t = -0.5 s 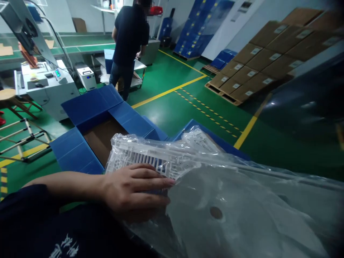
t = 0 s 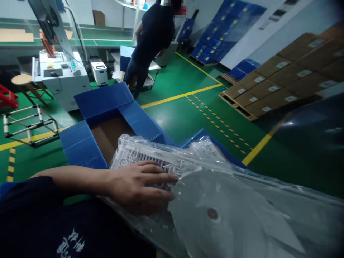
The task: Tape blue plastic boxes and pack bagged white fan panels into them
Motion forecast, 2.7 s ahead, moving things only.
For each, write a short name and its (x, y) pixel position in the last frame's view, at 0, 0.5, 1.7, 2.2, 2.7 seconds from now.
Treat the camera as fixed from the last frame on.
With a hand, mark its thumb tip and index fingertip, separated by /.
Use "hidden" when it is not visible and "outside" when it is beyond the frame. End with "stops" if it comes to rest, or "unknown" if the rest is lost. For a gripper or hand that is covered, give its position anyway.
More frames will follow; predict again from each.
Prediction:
bagged white fan panel: (215, 204) (117, 121) (115, 141) (110, 136) (110, 136)
bagged white fan panel: (205, 151) (205, 151) (205, 151) (205, 151) (237, 172)
left hand: (158, 205)/(170, 193) (38, 108)/(43, 109) (80, 151)/(82, 153) (111, 142)/(110, 143) (137, 135)/(137, 136)

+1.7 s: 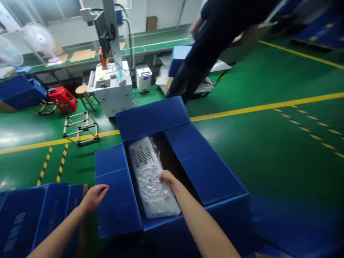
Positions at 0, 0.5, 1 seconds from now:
bagged white fan panel: (152, 178) (147, 171) (147, 171)
left hand: (108, 189)/(110, 188) (149, 191)/(146, 187) (191, 184)/(190, 185)
right hand: (154, 169)/(157, 174) (178, 200)/(180, 193) unknown

